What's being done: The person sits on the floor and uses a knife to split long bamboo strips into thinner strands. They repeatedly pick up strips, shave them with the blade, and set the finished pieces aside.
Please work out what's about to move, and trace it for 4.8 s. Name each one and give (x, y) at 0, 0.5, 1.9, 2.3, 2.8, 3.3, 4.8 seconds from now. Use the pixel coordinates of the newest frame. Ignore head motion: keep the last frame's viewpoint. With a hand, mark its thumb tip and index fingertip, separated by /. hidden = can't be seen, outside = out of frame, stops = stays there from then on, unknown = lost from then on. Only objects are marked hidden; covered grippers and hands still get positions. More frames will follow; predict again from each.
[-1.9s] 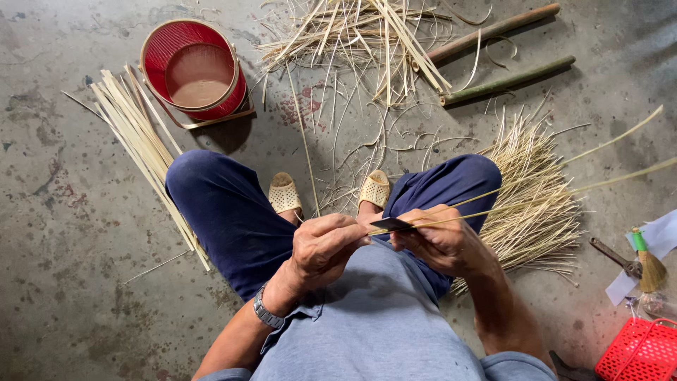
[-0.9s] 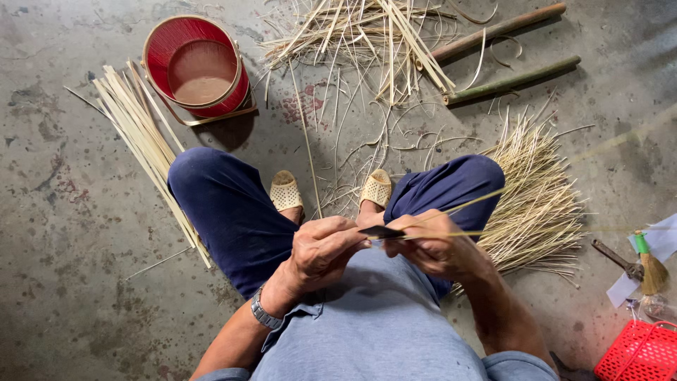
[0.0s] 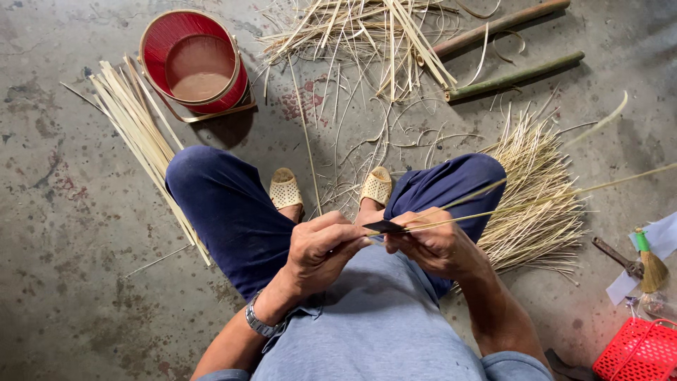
dark-bladed knife with wooden handle: (391, 228) (402, 225) (388, 227) (376, 224) (413, 214) (408, 189) (370, 163)
thin pale bamboo strip: (497, 211) (487, 218) (483, 217) (468, 266) (496, 181) (463, 206) (451, 114)
thin bamboo strand: hidden hidden hidden hidden hidden (467, 126) (249, 119)
left hand: (369, 242)/(367, 233) (358, 242)/(354, 231) (357, 246)/(356, 237) (371, 257)/(371, 244) (356, 219)/(357, 216) (357, 210)/(355, 197) (284, 185)/(293, 180)
right hand: (388, 243)/(387, 237) (398, 239)/(402, 238) (387, 243)/(389, 239) (380, 234)/(375, 220) (391, 215)/(381, 196) (376, 190)/(373, 178) (342, 170)/(339, 162)

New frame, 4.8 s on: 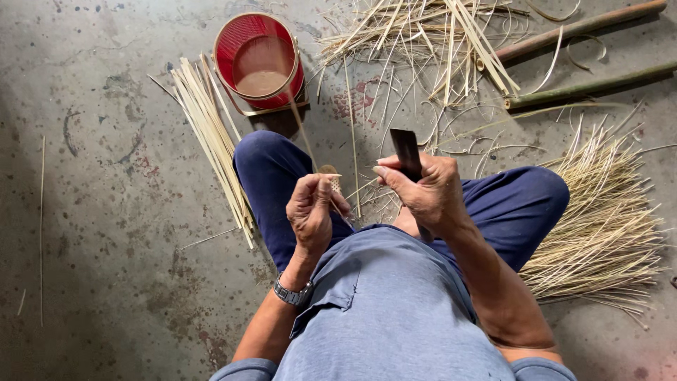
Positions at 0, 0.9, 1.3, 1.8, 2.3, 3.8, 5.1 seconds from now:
dark-bladed knife with wooden handle: (410, 167) (477, 165) (473, 163) (541, 152) (563, 234) (469, 225) (457, 235)
thin pale bamboo strip: (502, 121) (532, 114) (568, 96) (655, 66) (622, 205) hidden hidden
thin bamboo strand: (298, 119) (345, 165) (369, 152) (371, 117) (374, 79) hidden hidden
left hand: (325, 183)/(334, 178) (360, 199)/(366, 190) (383, 207)/(383, 212) (383, 192)/(392, 191) (372, 171)/(382, 156) (419, 180)/(430, 169) (339, 186)/(339, 189)
right hand: (381, 172)/(379, 165) (447, 153)/(444, 147) (444, 147)/(451, 123) (514, 156)/(552, 119) (559, 236)/(572, 220) (443, 229)/(442, 229) (452, 212)/(439, 209)

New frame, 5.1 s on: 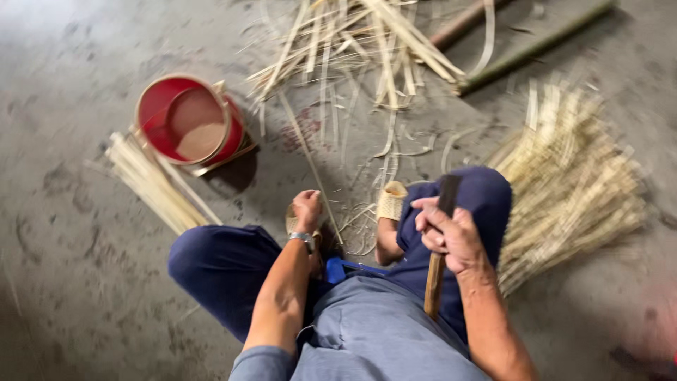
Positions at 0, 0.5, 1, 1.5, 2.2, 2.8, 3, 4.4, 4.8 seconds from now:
dark-bladed knife with wooden handle: (442, 233) (387, 241) (380, 234) (377, 231) (384, 241) (381, 239) (382, 242) (422, 240) (409, 233)
long green-backed bamboo strip: (311, 164) (311, 164) (311, 164) (311, 164) (311, 164) (311, 164) (311, 164) (326, 193) (209, 195)
left hand: (320, 186)/(321, 188) (328, 195)/(318, 199) (327, 201)/(319, 201) (331, 197)/(323, 200) (333, 192)/(322, 196) (332, 183)/(324, 187) (330, 179)/(321, 182) (333, 169)/(333, 163) (314, 177)/(313, 168)
right hand: (433, 209)/(420, 207) (375, 239)/(367, 237) (372, 240)/(365, 238) (368, 243)/(364, 239) (374, 252)/(370, 248) (374, 253)/(369, 245) (373, 255)/(370, 248) (403, 219)/(393, 212) (393, 247)/(395, 242)

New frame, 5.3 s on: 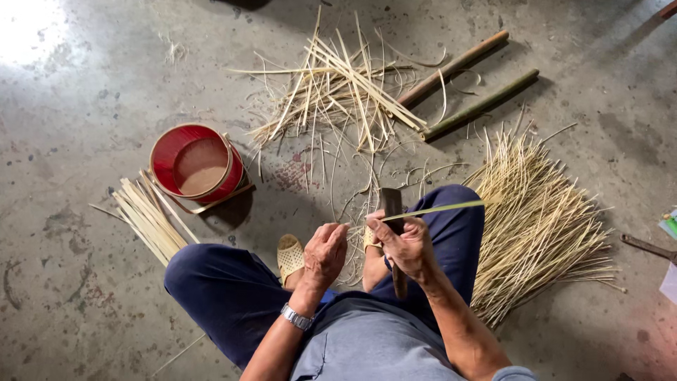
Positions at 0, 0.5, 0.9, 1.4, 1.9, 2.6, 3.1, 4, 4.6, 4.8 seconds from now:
dark-bladed knife with wooden handle: (395, 228) (391, 242) (388, 252) (404, 263) (383, 277) (368, 292) (369, 308) (371, 329) (370, 287) (377, 280)
long green-backed bamboo strip: (428, 211) (376, 273) (340, 244) (361, 264) (354, 277) (355, 288) (321, 261) (306, 273) (338, 276) (353, 276)
left hand: (344, 236)/(347, 223) (374, 274)/(377, 243) (346, 252)/(343, 239) (362, 270)/(357, 251) (358, 290)/(357, 267) (362, 300)/(363, 277) (360, 305)/(361, 285) (361, 316)/(361, 302) (357, 301)/(357, 267) (358, 281)/(358, 264)
right hand: (374, 228)/(368, 220) (345, 255)/(341, 244) (376, 233)/(365, 231) (402, 277)/(389, 263) (383, 292)/(377, 271) (378, 303)/(364, 281) (382, 313)/(374, 290) (399, 334)/(378, 309) (385, 304)/(374, 282) (383, 293)/(375, 273)

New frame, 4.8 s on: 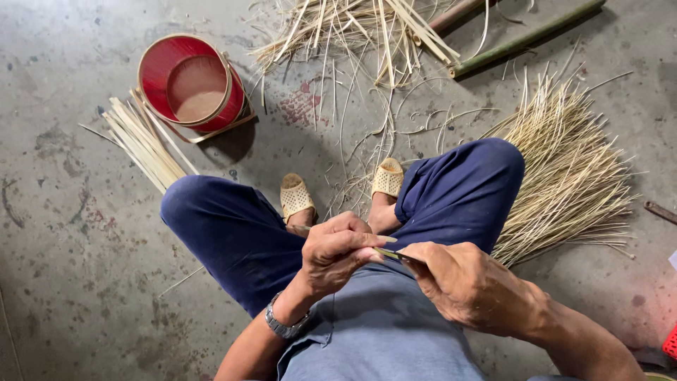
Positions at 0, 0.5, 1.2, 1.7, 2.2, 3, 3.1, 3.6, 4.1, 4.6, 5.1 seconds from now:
dark-bladed knife with wooden handle: (405, 258) (421, 232) (409, 224) (443, 203) (410, 222) (438, 237) (437, 239) (415, 237) (436, 233) (418, 238) (408, 255)
long green-backed bamboo strip: (379, 251) (385, 234) (393, 227) (405, 211) (463, 221) (481, 238) (480, 240) (478, 235) (483, 233) (483, 235) (495, 265)
left hand: (383, 256)/(385, 238) (379, 244)/(376, 217) (394, 231)/(392, 221) (371, 222)/(375, 209) (385, 228)/(386, 220) (374, 244)/(372, 234) (377, 247)/(374, 239) (386, 246)/(383, 240) (376, 248)/(371, 226) (376, 247)/(373, 237) (386, 259)/(388, 228)
right hand: (410, 273)/(404, 251) (424, 257)/(419, 236) (415, 246)/(411, 234) (446, 229)/(439, 216) (419, 243)/(412, 229) (440, 247)/(429, 234) (438, 247)/(430, 239) (420, 250)/(414, 241) (434, 247)/(430, 239) (420, 253)/(417, 245) (413, 259)/(409, 248)

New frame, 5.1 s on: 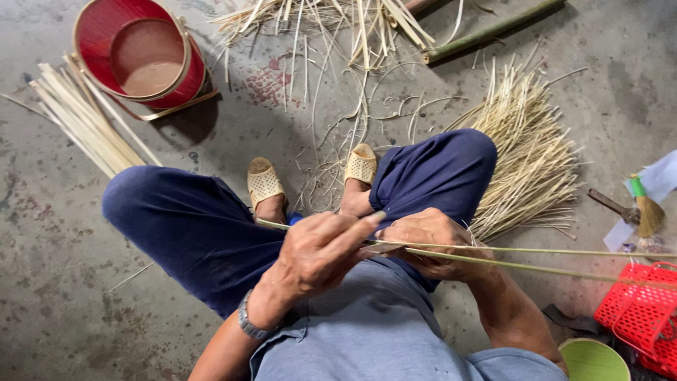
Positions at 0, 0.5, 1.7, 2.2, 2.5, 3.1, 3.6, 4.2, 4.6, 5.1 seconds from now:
dark-bladed knife with wooden handle: (387, 248) (401, 243) (386, 220) (384, 216) (360, 216) (364, 213) (351, 220) (370, 212) (353, 229) (344, 232)
long green-backed bamboo strip: (476, 259) (482, 253) (486, 218) (490, 216) (487, 196) (481, 189) (488, 189) (476, 172) (444, 166) (414, 134)
left hand: (365, 253)/(369, 222) (343, 238)/(342, 224) (335, 232)/(339, 219) (337, 230)/(336, 222) (345, 229)/(346, 220) (330, 233)/(331, 226) (343, 232)/(345, 227) (339, 241)/(341, 229) (327, 209)/(346, 192) (379, 183)/(382, 186)
right hand: (392, 251)/(388, 241) (398, 252)/(393, 238) (388, 235)/(385, 229) (378, 230)/(374, 227) (362, 234)/(363, 234) (362, 233)/(360, 234) (354, 238)/(354, 238) (371, 231)/(364, 230) (364, 243)/(358, 239) (362, 251)/(365, 257)

